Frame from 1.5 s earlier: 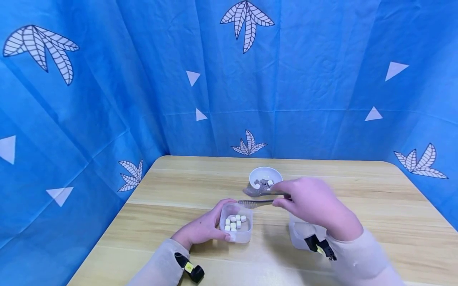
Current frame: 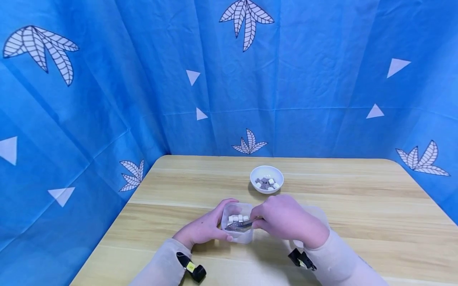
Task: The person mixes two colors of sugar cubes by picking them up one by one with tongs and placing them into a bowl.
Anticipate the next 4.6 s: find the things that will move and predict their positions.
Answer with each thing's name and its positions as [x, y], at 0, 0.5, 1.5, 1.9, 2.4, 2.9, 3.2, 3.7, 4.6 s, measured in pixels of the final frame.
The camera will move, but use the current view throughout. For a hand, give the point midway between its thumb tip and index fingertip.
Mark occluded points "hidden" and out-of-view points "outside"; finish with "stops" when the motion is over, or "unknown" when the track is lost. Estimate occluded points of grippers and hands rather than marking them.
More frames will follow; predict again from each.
metal tongs: [243, 224] [247, 213] [274, 181] [281, 178] [284, 176] [280, 177] [273, 185] [261, 202] [247, 218]
white sugar cube: [230, 227] [234, 218] [260, 183] [268, 180] stops
right hand: [251, 228] [257, 214] [286, 183] [291, 181] [291, 180] [287, 181] [280, 188] [267, 202] [254, 220]

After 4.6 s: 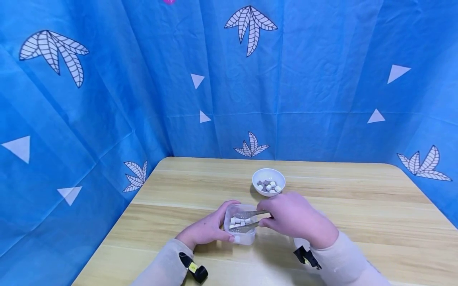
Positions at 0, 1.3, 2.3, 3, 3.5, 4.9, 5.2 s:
metal tongs: [250, 220] [247, 215] [285, 180] [281, 179] [257, 207] [252, 199] [258, 194]
white sugar cube: hidden [236, 222] [272, 183] [272, 182] [272, 182] hidden hidden
white sugar cube: hidden hidden [236, 219] [236, 219] hidden [238, 204] [244, 197]
right hand: [257, 222] [256, 219] [293, 183] [289, 183] [263, 207] [261, 199] [270, 193]

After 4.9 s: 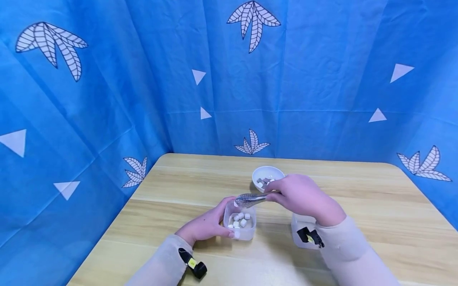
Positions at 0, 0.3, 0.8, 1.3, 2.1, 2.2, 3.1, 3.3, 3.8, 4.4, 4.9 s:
metal tongs: [254, 199] [260, 194] [288, 176] [296, 175] [261, 207] [259, 208] [251, 201] [255, 197] [284, 173] [286, 174] [268, 187]
white sugar cube: [239, 204] [245, 197] [275, 178] [273, 180] [273, 180] [273, 180] hidden hidden hidden hidden hidden
white sugar cube: [243, 222] [243, 222] [243, 222] [243, 222] [243, 222] [243, 221] [239, 208] [241, 203] [271, 176] [277, 179] [277, 179]
right hand: [263, 199] [272, 193] [298, 178] [304, 178] [270, 206] [266, 207] [258, 201] [266, 196] [295, 175] [296, 176] [277, 188]

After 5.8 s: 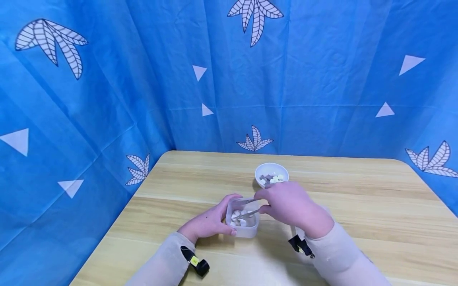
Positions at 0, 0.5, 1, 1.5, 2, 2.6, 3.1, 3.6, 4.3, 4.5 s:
metal tongs: [249, 207] [248, 217] [247, 214] [254, 201] [263, 182] [286, 178] [286, 177] [266, 191] [252, 209] [250, 210]
white sugar cube: hidden hidden hidden [241, 207] [249, 185] [275, 181] hidden hidden hidden hidden
right hand: [255, 210] [253, 219] [254, 215] [259, 203] [273, 183] [292, 179] [292, 179] [275, 191] [259, 211] [256, 212]

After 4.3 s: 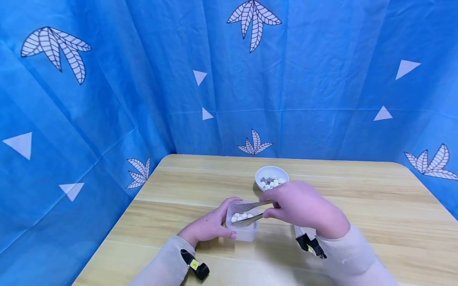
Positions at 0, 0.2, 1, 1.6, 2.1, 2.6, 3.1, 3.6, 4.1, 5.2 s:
metal tongs: [253, 212] [251, 213] [249, 219] [246, 222] [251, 214] [249, 214] [249, 219] [250, 217] [250, 215] [251, 207]
right hand: [260, 213] [256, 215] [253, 221] [253, 223] [257, 218] [257, 214] [255, 220] [255, 219] [255, 219] [256, 209]

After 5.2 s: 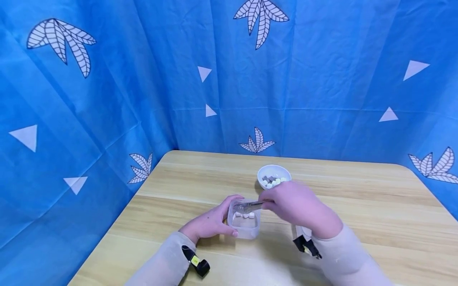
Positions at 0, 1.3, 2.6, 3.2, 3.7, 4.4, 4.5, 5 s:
metal tongs: [254, 206] [268, 188] [250, 212] [256, 203] [275, 181] [285, 172] [283, 172] [261, 200]
white sugar cube: [238, 214] [238, 214] [237, 216] [239, 206] [259, 181] [270, 181] stops
right hand: [259, 207] [278, 191] [255, 214] [263, 203] [285, 182] [292, 176] [290, 176] [271, 200]

